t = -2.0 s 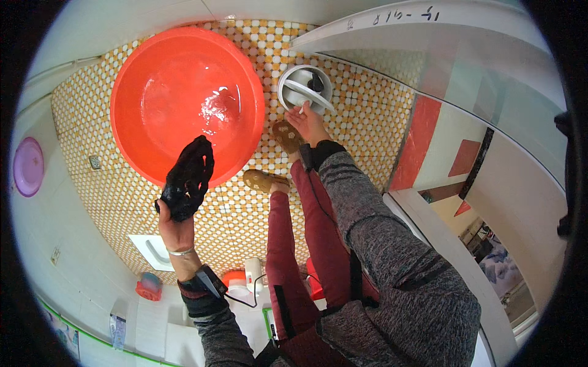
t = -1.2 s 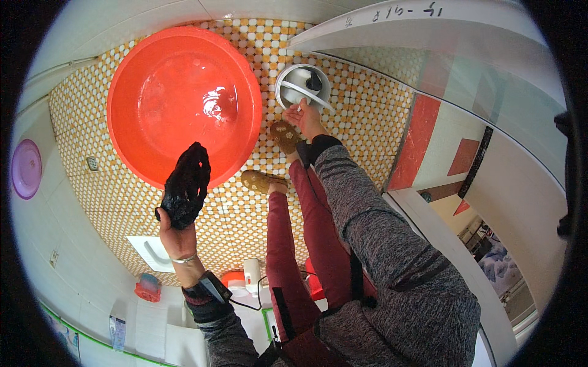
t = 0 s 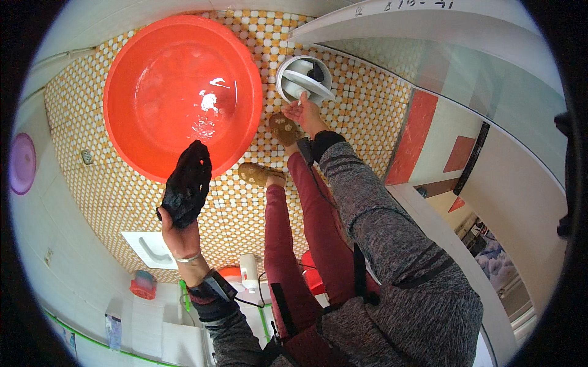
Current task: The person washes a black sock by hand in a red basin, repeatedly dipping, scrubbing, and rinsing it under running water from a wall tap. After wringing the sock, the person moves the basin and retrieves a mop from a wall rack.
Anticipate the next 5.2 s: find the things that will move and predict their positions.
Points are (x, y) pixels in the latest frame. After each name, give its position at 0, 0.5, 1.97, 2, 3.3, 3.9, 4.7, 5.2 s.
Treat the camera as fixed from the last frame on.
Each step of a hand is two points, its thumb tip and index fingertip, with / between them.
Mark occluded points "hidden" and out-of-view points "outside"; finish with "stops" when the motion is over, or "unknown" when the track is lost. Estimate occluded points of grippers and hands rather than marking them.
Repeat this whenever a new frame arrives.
black cloth garment (sock): (187, 185) (192, 187) outside outside outside hidden outside outside
left hand: (159, 209)/(169, 189) (164, 210)/(174, 189) outside outside (93, 360)/(103, 359) unknown
right hand: (305, 91)/(294, 104) (302, 96)/(292, 107) outside outside/(102, 366) unknown

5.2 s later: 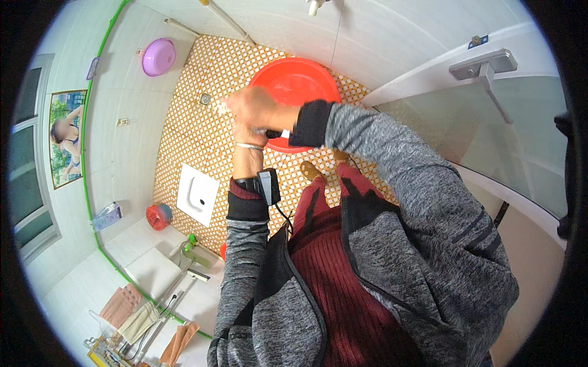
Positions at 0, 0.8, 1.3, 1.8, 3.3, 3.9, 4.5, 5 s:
black cloth garment (sock): (272, 133) (280, 104) (243, 112) (266, 98) (265, 109) (260, 121) (255, 106) (270, 131)
left hand: (238, 104)/(249, 104) (234, 111)/(251, 105) (205, 108)/(225, 101) (247, 97)/(256, 88) (233, 112)/(243, 105) (228, 103)/(252, 97) (220, 113)/(232, 106) (247, 109)/(256, 107)
right hand: (227, 110)/(235, 111) (223, 129)/(233, 127) (251, 97)/(260, 94) (239, 111)/(241, 107) (223, 130)/(228, 129) (241, 93)/(249, 94) (271, 82)/(266, 80) (234, 108)/(243, 108)

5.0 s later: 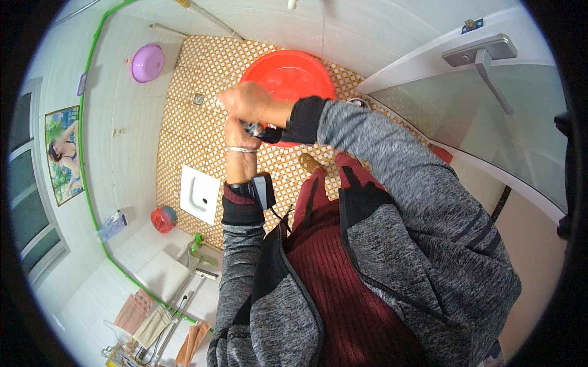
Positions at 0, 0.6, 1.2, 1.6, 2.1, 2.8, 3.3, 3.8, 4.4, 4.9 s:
black cloth garment (sock): (260, 131) (254, 114) (254, 104) (254, 114) (260, 114) (242, 120) (256, 123) (249, 109) (236, 99) (252, 120)
left hand: (235, 111)/(244, 108) (224, 105)/(242, 101) (234, 106)/(239, 90) (245, 130)/(242, 108) (238, 117)/(246, 106) (228, 117)/(233, 105) (255, 129)/(252, 110) (233, 132)/(224, 124) (198, 136)/(187, 124) (199, 154)/(204, 142)
right hand: (222, 112)/(231, 112) (232, 76)/(246, 80) (248, 77)/(252, 84) (243, 88)/(246, 99) (252, 78)/(262, 77) (252, 103)/(247, 105) (266, 71)/(261, 83) (251, 93)/(245, 106) (258, 99)/(265, 90) (301, 107)/(298, 103)

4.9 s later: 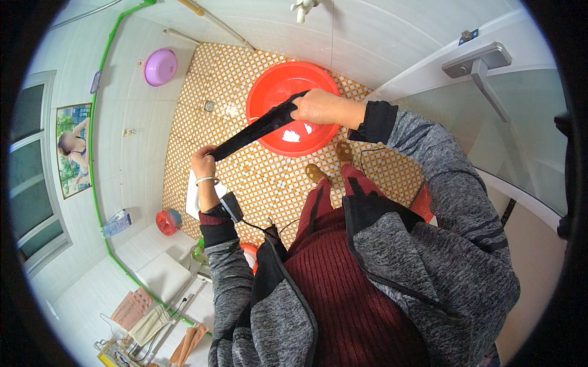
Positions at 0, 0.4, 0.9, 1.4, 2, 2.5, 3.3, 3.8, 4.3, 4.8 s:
black cloth garment (sock): (259, 128) (261, 139) (253, 133) (270, 135) (254, 130) (257, 121) (248, 121) (242, 126) (248, 132) (266, 126)
left hand: (206, 159)/(212, 148) (202, 161)/(208, 151) (208, 147)/(231, 132) (250, 117)/(265, 113) (219, 115)/(238, 112) (237, 124)/(250, 117) (243, 122)/(255, 114) (222, 113)/(229, 113) (243, 117)/(256, 110) (246, 107)/(263, 102)
right hand: (306, 117)/(303, 113) (300, 128)/(302, 120) (266, 104)/(259, 103) (244, 111)/(254, 113) (254, 128)/(252, 120) (259, 113)/(260, 105) (240, 137)/(249, 139) (265, 137)/(263, 118) (235, 132)/(244, 130) (249, 102)/(258, 105)

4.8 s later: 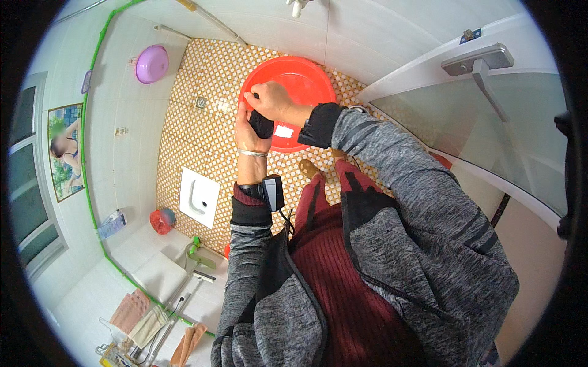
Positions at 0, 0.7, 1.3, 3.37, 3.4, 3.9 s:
black cloth garment (sock): (261, 123) (270, 90) (298, 43) (283, 128) (283, 127) (287, 122)
left hand: (240, 104)/(258, 98) (257, 80)/(270, 75) (284, 33)/(296, 31) (267, 127)/(275, 124) (268, 126)/(276, 124) (271, 122)/(278, 119)
right hand: (243, 98)/(253, 101) (302, 12)/(310, 13) (296, 4)/outside (357, 125)/(352, 128) stops

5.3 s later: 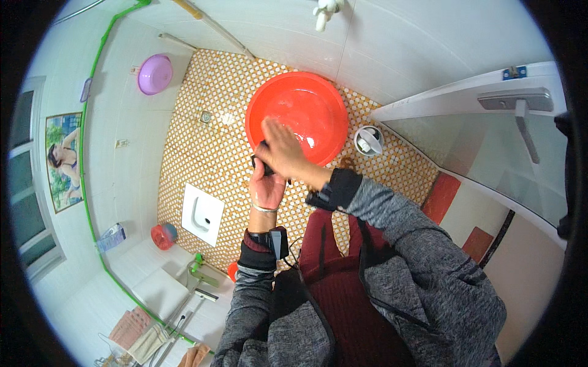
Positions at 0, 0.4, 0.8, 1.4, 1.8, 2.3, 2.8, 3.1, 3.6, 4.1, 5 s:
black cloth garment (sock): (264, 159) (258, 174) (260, 163) (274, 156) (247, 148) (238, 153) (271, 160) (264, 154) (252, 145) (266, 158) (269, 151)
left hand: (254, 160)/(268, 146) (231, 170)/(252, 153) (228, 157)/(249, 145) (233, 134)/(255, 127) (203, 138)/(225, 135) (241, 135)/(252, 129) (238, 130)/(260, 133) (243, 127)/(258, 128) (238, 143)/(253, 135) (239, 128)/(253, 126) (249, 128)/(261, 128)
right hand: (254, 153)/(268, 121) (239, 144)/(244, 137) (257, 127)/(256, 126) (227, 156)/(242, 155) (262, 153)/(267, 141) (227, 176)/(231, 166) (231, 135)/(246, 137) (232, 144)/(248, 141) (231, 172)/(238, 165) (225, 135)/(239, 135) (224, 135)/(242, 135)

